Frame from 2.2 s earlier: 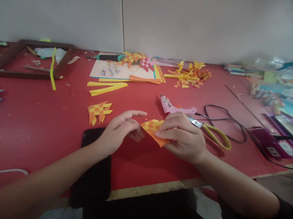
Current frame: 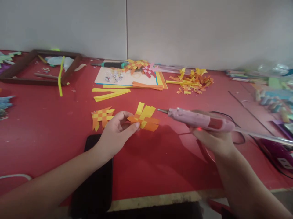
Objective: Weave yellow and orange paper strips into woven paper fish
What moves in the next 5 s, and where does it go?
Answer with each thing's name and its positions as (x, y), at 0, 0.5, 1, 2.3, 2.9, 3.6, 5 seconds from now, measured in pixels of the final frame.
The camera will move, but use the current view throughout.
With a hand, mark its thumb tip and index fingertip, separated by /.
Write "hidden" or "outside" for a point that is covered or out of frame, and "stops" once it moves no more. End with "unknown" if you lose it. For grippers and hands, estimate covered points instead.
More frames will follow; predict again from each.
yellow and orange woven paper fish: (143, 119) (141, 116) (141, 116) (143, 113) (148, 122) (151, 127) (151, 130)
pink hot glue gun: (198, 120) (177, 135) (177, 135) (180, 112) (183, 113) stops
left hand: (140, 122)/(134, 119) (140, 122)/(129, 119) (139, 122)/(130, 119) (142, 124)/(138, 118) (151, 138)/(146, 124) (154, 144)/(152, 129) (152, 143)/(153, 129)
right hand: (190, 122)/(180, 116) (176, 136)/(173, 137) (177, 135)/(177, 138) (191, 118)/(187, 106) (150, 143)/(153, 136) (154, 137)/(154, 131) (152, 139)/(149, 135)

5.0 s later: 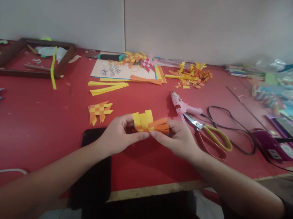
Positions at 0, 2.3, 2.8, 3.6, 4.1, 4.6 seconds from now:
yellow and orange woven paper fish: (149, 123) (146, 122) (142, 115) (138, 116) (139, 120) (140, 122)
pink hot glue gun: (182, 106) (203, 86) (198, 102) stops
scissors with red and yellow handles: (206, 131) (206, 131) (206, 131) (191, 133) (182, 142) (181, 141)
left hand: (151, 137)/(151, 122) (147, 123)/(143, 118) (142, 116)/(138, 112) (143, 121)/(137, 118) (144, 125)/(138, 121) (146, 128)/(140, 123)
right hand: (150, 132)/(147, 128) (213, 91)/(209, 98) (216, 101)/(211, 104) (201, 143)/(196, 134) (184, 150)/(185, 139) (186, 149)/(185, 137)

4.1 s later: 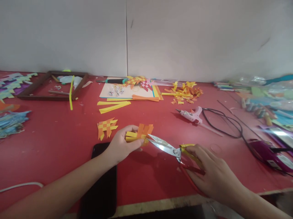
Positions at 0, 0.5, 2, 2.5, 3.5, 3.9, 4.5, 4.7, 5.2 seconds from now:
scissors with red and yellow handles: (179, 153) (179, 152) (179, 151) (178, 150) (182, 140) (183, 135) (180, 149) stops
left hand: (146, 139)/(140, 135) (147, 142)/(141, 137) (147, 142)/(144, 142) (147, 141)/(146, 140) (144, 135)/(138, 131) (144, 138)/(136, 123) (143, 136)/(137, 128) (144, 138)/(139, 129) (144, 139)/(140, 129)
right hand: (183, 162)/(183, 151) (185, 160)/(183, 149) (186, 159)/(183, 150) (186, 158)/(182, 149) (189, 147)/(187, 139) (188, 143)/(190, 137) (185, 157)/(183, 147) (186, 158)/(184, 148) (189, 158)/(186, 148)

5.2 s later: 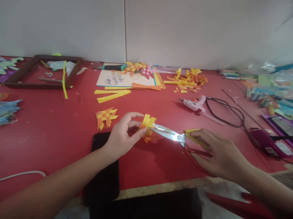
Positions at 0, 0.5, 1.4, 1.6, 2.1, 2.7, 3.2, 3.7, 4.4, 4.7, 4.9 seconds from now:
yellow and orange woven paper fish: (147, 124) (147, 125) (146, 127) (147, 128) (148, 129) (148, 130) (148, 130) (147, 129) (143, 127) (143, 132) (145, 135)
scissors with red and yellow handles: (182, 139) (182, 139) (182, 140) (182, 139) (183, 140) (183, 139) (182, 140) (182, 140) (186, 133) (186, 120) (177, 108)
left hand: (146, 129)/(142, 118) (147, 130)/(139, 116) (147, 130)/(140, 117) (147, 131)/(140, 117) (147, 132)/(140, 118) (150, 135)/(140, 118) (149, 137)/(140, 119) (148, 133)/(140, 119) (144, 124)/(140, 117) (147, 126)/(142, 115) (150, 131)/(144, 115)
right hand: (191, 146)/(188, 137) (190, 147)/(187, 137) (191, 146)/(188, 137) (192, 146)/(189, 137) (191, 145)/(189, 138) (192, 145)/(190, 137) (190, 146)/(189, 137) (190, 146)/(188, 137) (189, 142)/(190, 137) (179, 129)/(186, 132) (160, 126)/(170, 122)

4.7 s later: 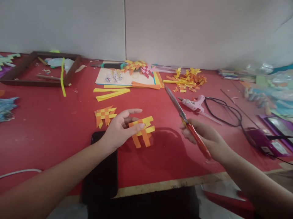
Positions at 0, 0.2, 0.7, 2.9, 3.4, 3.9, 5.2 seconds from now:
yellow and orange woven paper fish: (142, 130) (144, 133) (149, 128) (145, 127) stops
scissors with red and yellow handles: (185, 119) (176, 107) (180, 105) (186, 149) (185, 149) (184, 149) hidden
left hand: (146, 125)/(141, 113) (149, 129)/(143, 114) (148, 127)/(143, 117) (144, 123)/(143, 120) (145, 124)/(145, 120) stops
right hand: (178, 127)/(185, 131) (160, 125)/(169, 121) (158, 122)/(169, 119) (191, 162)/(192, 165) (184, 160)/(188, 166) (184, 160)/(192, 167) unknown

